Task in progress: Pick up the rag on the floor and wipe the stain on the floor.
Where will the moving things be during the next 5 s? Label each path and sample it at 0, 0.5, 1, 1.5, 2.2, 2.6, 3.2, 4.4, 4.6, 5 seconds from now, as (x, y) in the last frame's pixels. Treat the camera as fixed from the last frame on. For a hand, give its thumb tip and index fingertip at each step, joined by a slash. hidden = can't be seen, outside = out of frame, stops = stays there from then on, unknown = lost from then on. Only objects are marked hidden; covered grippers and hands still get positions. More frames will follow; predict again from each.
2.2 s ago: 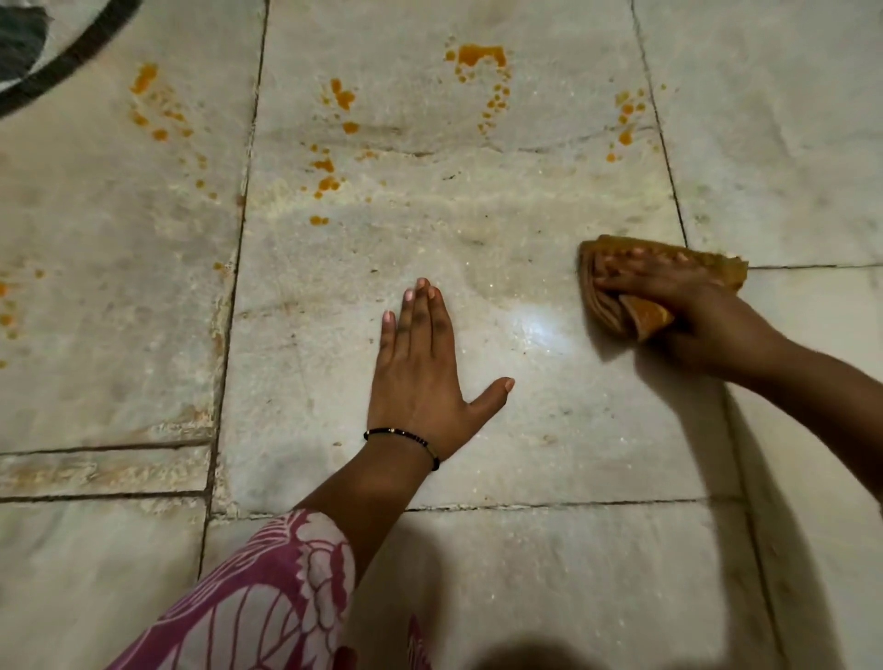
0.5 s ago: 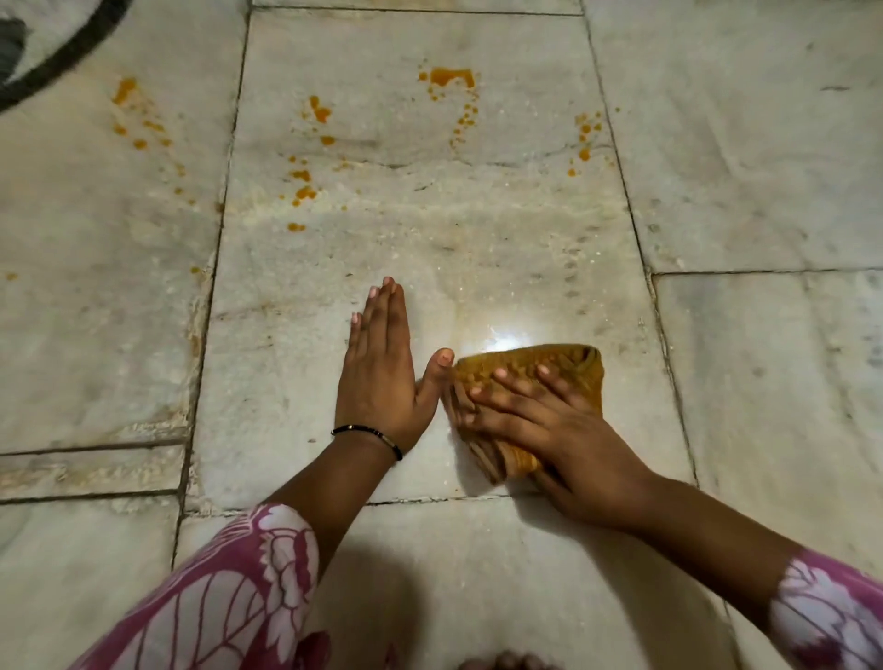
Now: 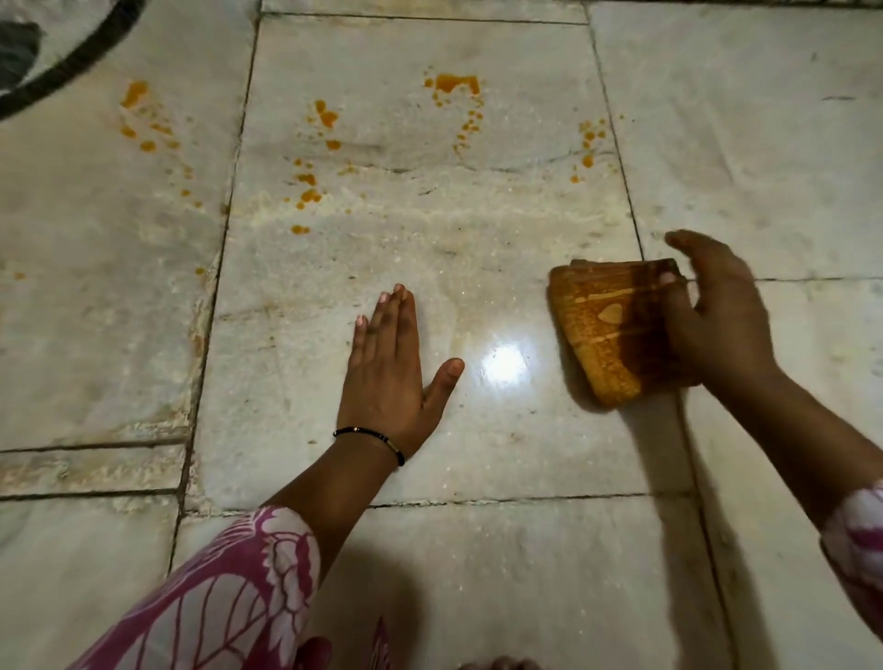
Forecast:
mustard-brown folded rag: (621, 329) (587, 376) (528, 320) (416, 268) (515, 310) (477, 263) (544, 313) (211, 267) (298, 250) (219, 309)
left hand: (456, 353)/(404, 292) (460, 354)/(407, 292) (455, 348)/(402, 291) (440, 338)/(375, 285) (444, 341)/(380, 287) (445, 362)/(401, 287) (321, 360)/(373, 303) (145, 334)/(116, 281) (158, 347)/(133, 290) (164, 349)/(137, 294)
right hand: (662, 274)/(664, 240) (591, 427)/(563, 369) (533, 369)/(499, 321) (407, 318)/(379, 285) (504, 354)/(476, 322) (449, 289)/(435, 241) (548, 343)/(490, 305) (184, 310)/(168, 265) (268, 282)/(263, 223) (179, 346)/(163, 300)

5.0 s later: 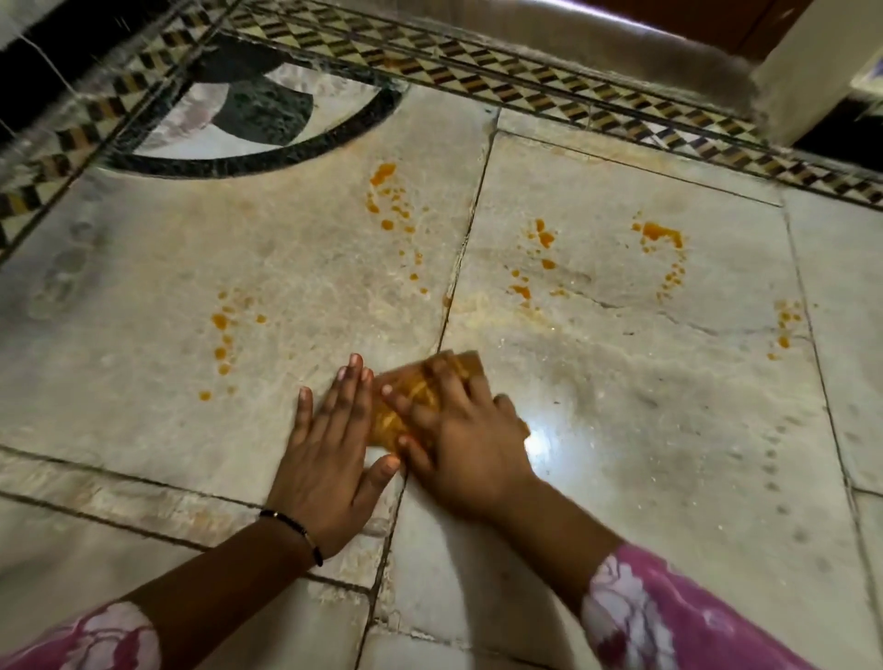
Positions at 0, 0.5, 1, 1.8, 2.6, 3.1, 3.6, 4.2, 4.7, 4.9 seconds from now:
mustard-brown folded rag: (441, 407) (542, 459) (568, 437) (393, 510) (341, 463) (308, 291) (258, 283) (489, 335) (541, 422) (521, 329)
left hand: (399, 443)/(369, 372) (404, 446)/(376, 374) (404, 443)/(378, 372) (155, 423)/(110, 372) (98, 406)/(77, 363) (148, 400)/(93, 363) (160, 404)/(110, 365) (331, 400)/(284, 345) (322, 404)/(282, 344) (324, 404)/(284, 344)
right hand: (400, 436)/(390, 383) (501, 482)/(509, 431) (531, 470)/(534, 410) (350, 574)/(343, 508) (302, 536)/(283, 462) (275, 321)/(256, 279) (222, 310)/(195, 269) (451, 343)/(447, 297) (505, 456)/(498, 404) (472, 321)/(480, 282)

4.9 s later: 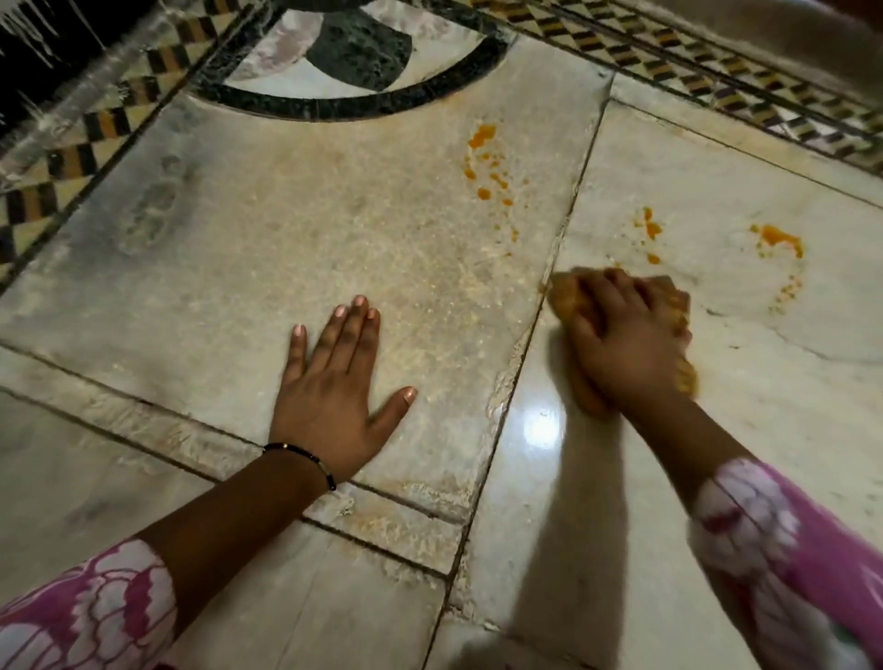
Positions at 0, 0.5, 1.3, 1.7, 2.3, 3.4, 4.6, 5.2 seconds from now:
mustard-brown folded rag: (624, 329) (621, 431) (613, 363) (559, 275) (560, 262) (699, 359) (680, 355) outside
left hand: (411, 382)/(370, 312) (409, 382)/(369, 311) (410, 382)/(369, 314) (408, 385)/(370, 314) (406, 382)/(367, 313) (573, 432)/(572, 327) (649, 356)/(589, 312) (643, 363)/(596, 303)
right hand: (572, 312)/(580, 270) (572, 439)/(574, 376) (577, 347)/(580, 300) (530, 275)/(508, 220) (532, 249)/(507, 203) (659, 353)/(630, 299) (664, 364)/(638, 311) (871, 401)/(849, 349)

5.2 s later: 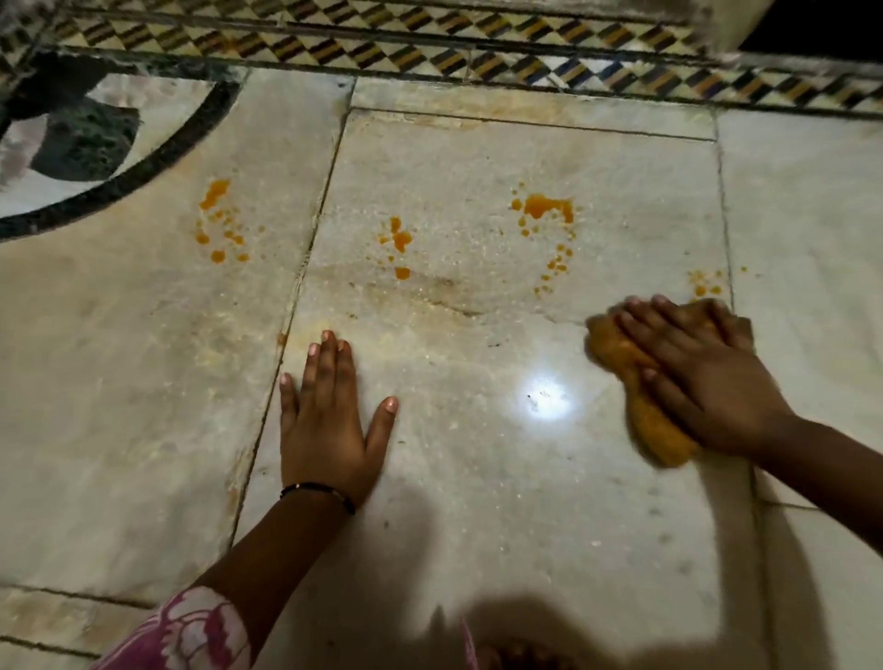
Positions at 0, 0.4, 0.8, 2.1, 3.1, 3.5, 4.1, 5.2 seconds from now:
mustard-brown folded rag: (665, 370) (691, 465) (703, 324) (677, 377) (696, 276) (739, 303) (709, 289) (632, 354)
left hand: (387, 393)/(342, 339) (534, 380)/(499, 308) (544, 388)/(501, 318) (539, 386)/(500, 314) (539, 385)/(500, 315) (539, 384)/(499, 315) (539, 387)/(499, 316) (539, 381)/(487, 308)
right hand: (641, 370)/(622, 314) (658, 478)/(639, 406) (673, 300)/(678, 259) (648, 380)/(626, 331) (653, 259)/(660, 215) (698, 285)/(708, 242) (667, 268)/(678, 227) (586, 351)/(570, 307)

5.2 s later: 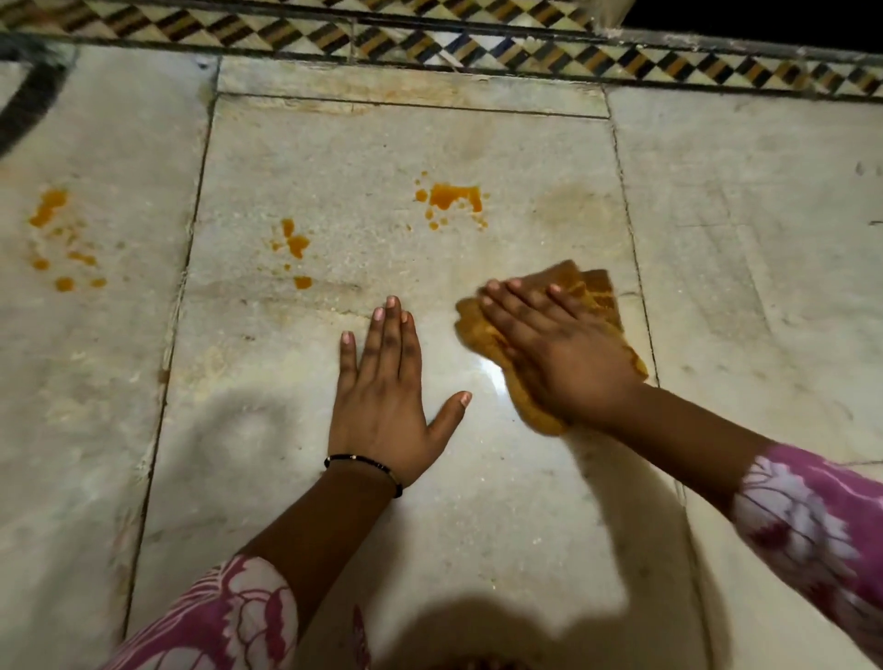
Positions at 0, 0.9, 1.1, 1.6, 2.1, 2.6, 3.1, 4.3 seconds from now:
mustard-brown folded rag: (552, 343) (545, 179) (452, 197) (507, 193) (595, 248) (542, 292) (491, 309) (532, 213)
right hand: (508, 345)/(488, 300) (509, 173)/(489, 135) (412, 202)/(388, 165) (465, 192)/(445, 150) (568, 251)/(535, 213) (552, 325)/(544, 260) (481, 296)/(453, 270) (469, 222)/(459, 176)

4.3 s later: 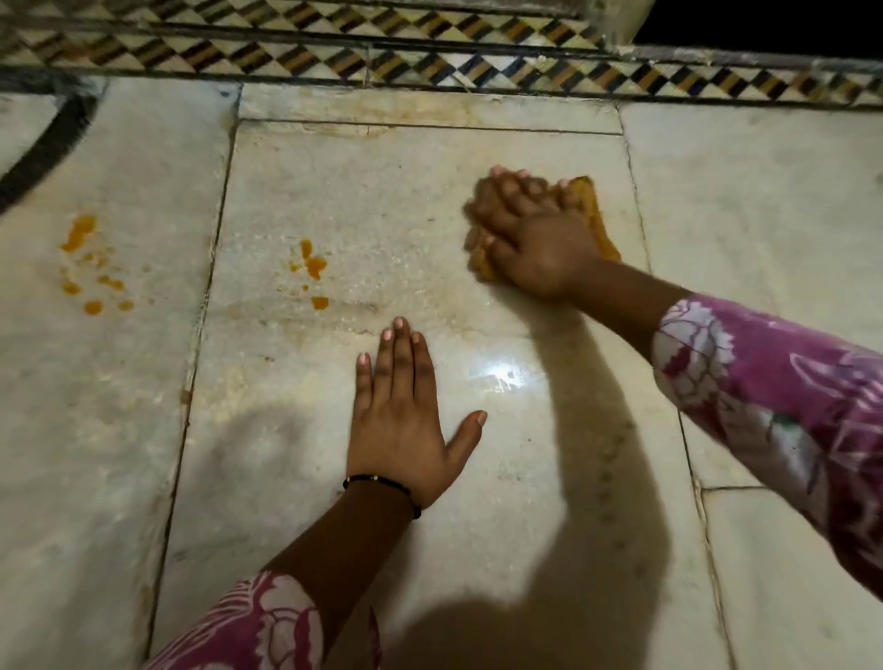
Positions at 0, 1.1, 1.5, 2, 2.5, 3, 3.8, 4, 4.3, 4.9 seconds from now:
mustard-brown folded rag: (545, 232) (558, 205) (530, 242) (513, 279) (534, 253) (548, 346) (414, 289) (340, 252) (376, 321) (373, 341)
left hand: (478, 405)/(412, 333) (478, 404)/(412, 331) (478, 404)/(412, 331) (476, 404)/(413, 333) (476, 406)/(415, 336) (281, 412)/(271, 303) (231, 426)/(207, 345) (232, 425)/(207, 347) (221, 433)/(196, 351) (170, 458)/(147, 375)
right hand: (482, 242)/(472, 196) (501, 203)/(491, 163) (499, 286)/(454, 252) (475, 332)/(428, 290) (480, 295)/(453, 236) (489, 398)/(512, 314) (336, 294)/(399, 242) (281, 273)/(307, 214) (349, 368)/(344, 311) (369, 386)/(335, 330)

